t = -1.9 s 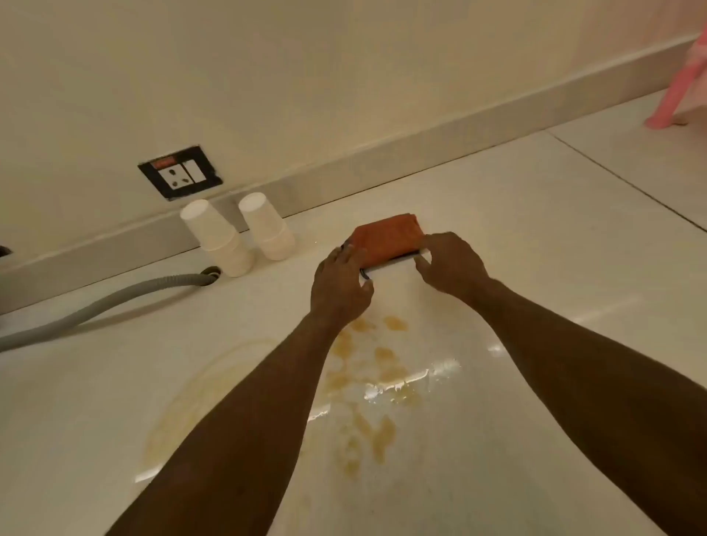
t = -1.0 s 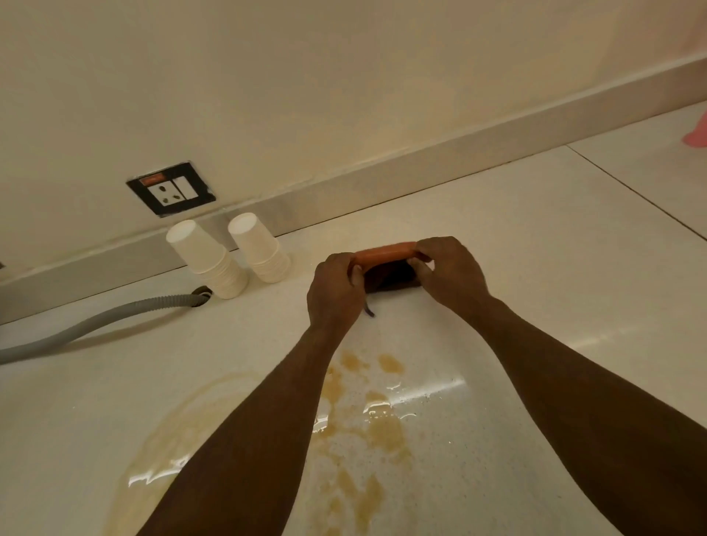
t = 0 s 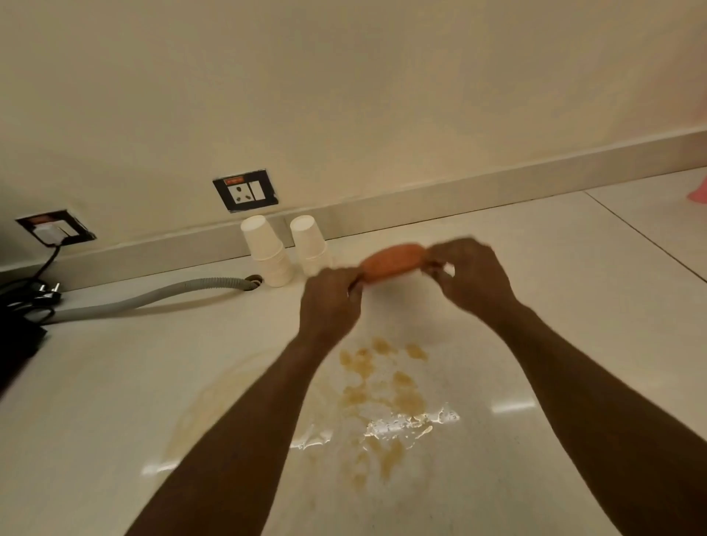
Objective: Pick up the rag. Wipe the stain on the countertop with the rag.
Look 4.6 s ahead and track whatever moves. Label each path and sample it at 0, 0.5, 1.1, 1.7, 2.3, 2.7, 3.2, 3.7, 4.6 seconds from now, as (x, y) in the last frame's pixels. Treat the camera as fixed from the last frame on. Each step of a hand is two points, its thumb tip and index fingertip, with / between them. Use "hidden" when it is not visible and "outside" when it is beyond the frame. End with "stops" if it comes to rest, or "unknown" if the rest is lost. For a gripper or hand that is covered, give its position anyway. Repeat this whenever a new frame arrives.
orange rag with gray edge: (392, 263) (398, 328) (402, 326) (406, 319) (420, 328) (380, 362) (395, 374) (386, 398) (457, 466)
left hand: (362, 292)/(366, 288) (343, 352)/(333, 333) (213, 360)/(202, 346) (217, 340)/(212, 322) stops
right hand: (428, 283)/(426, 273) (394, 334)/(409, 306) (363, 330)/(384, 299) (381, 317)/(384, 292) (398, 327)/(400, 300) (361, 363)/(361, 332) (380, 378)/(382, 346) (364, 397)/(370, 361) (428, 443)/(446, 402)

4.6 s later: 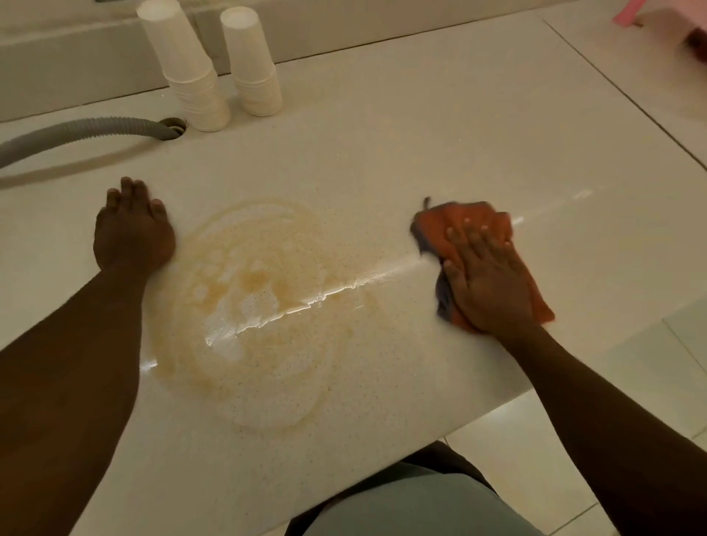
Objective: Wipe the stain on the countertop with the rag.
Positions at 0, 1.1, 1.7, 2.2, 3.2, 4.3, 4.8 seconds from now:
orange rag with gray edge: (478, 265) (341, 186) (293, 194) (371, 184) (439, 239) (464, 273) (434, 309)
left hand: (153, 202)/(133, 182) (153, 202)/(132, 182) (151, 202)/(132, 181) (111, 259)/(97, 234) (142, 349)/(117, 320) (204, 406)/(146, 380) (126, 395)/(70, 374)
right hand: (448, 255)/(455, 219) (315, 188)/(311, 159) (268, 199)/(258, 170) (340, 193)/(338, 162) (402, 240)/(406, 205) (439, 273)/(439, 237) (398, 312)/(397, 270)

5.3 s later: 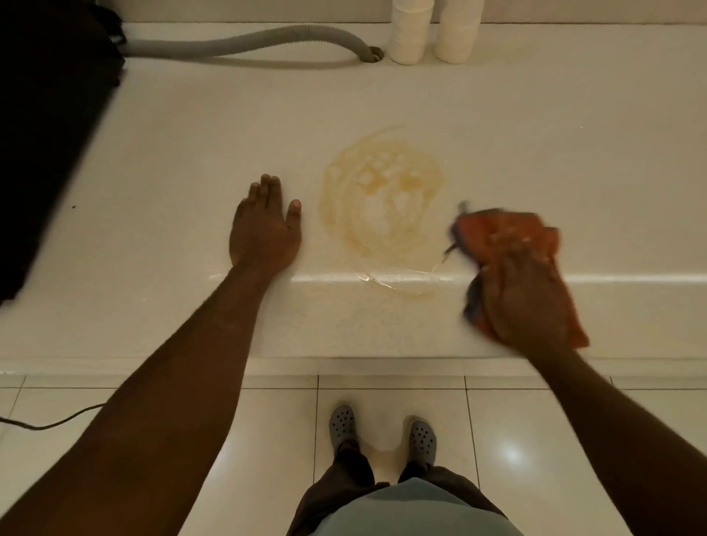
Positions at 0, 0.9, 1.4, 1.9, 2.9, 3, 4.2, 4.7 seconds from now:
orange rag with gray edge: (517, 277) (382, 262) (421, 237) (518, 226) (460, 206) (479, 169) (421, 182) (412, 113)
left hand: (293, 204)/(268, 179) (249, 198)/(238, 172) (268, 183)/(260, 156) (300, 150)/(287, 132) (297, 150)/(271, 127) (298, 150)/(272, 127) (285, 146)/(272, 125) (234, 162)/(218, 141)
right hand: (484, 274)/(500, 240) (354, 266)/(366, 230) (394, 230)/(407, 198) (487, 213)/(497, 183) (444, 196)/(435, 171) (456, 167)/(454, 144) (402, 186)/(388, 160) (382, 113)/(386, 89)

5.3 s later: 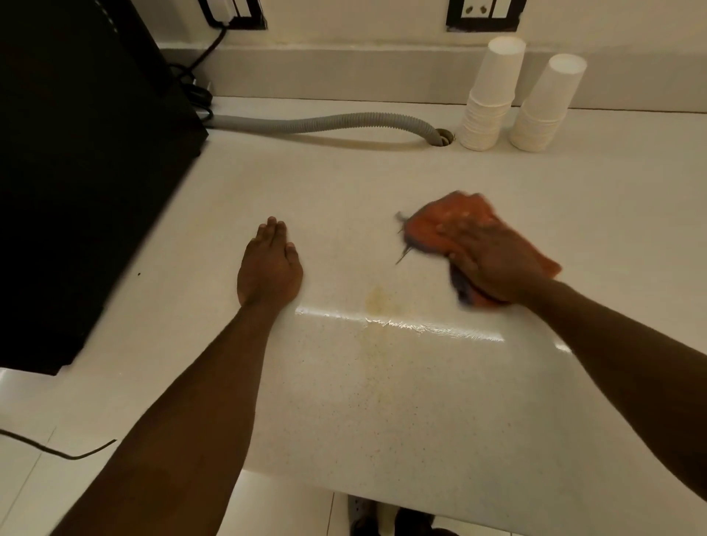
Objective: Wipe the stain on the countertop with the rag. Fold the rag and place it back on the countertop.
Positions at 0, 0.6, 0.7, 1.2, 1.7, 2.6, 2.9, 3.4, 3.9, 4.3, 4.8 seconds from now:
orange rag with gray edge: (477, 248) (387, 302) (436, 320) (393, 285) (346, 407) (631, 450) (658, 399) (664, 386) (652, 381) (663, 401) outside
left hand: (286, 245)/(276, 222) (286, 245)/(276, 222) (285, 246)/(278, 223) (280, 271)/(277, 245) (286, 282)/(278, 254) (396, 292)/(371, 254) (460, 298)/(435, 254) (633, 373)/(606, 341) (639, 402)/(600, 335) (644, 401)/(610, 363) outside
right hand: (458, 246)/(449, 217) (374, 316)/(360, 283) (415, 329)/(399, 291) (363, 294)/(361, 259) (315, 420)/(313, 371) (596, 430)/(604, 377) (619, 380)/(631, 335) (705, 380)/outside (691, 408)/(699, 354) (704, 410)/(706, 386) outside

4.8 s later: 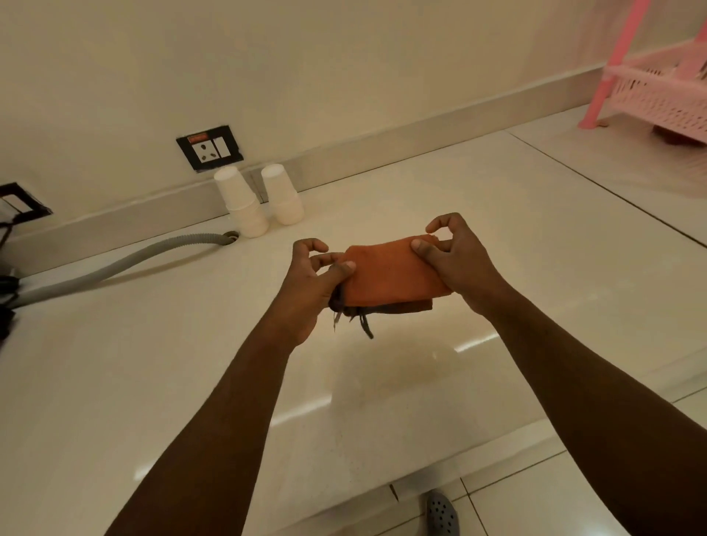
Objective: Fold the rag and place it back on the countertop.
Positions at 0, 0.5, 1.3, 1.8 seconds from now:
orange rag with gray edge: (389, 274) (391, 218) (381, 183) (377, 197)
left hand: (347, 261)/(335, 250) (363, 222)/(361, 210) (363, 191)/(357, 175) (375, 205)/(357, 194)
right hand: (416, 236)/(426, 229) (412, 209)/(409, 203) (394, 184)/(392, 167) (390, 195)/(389, 179)

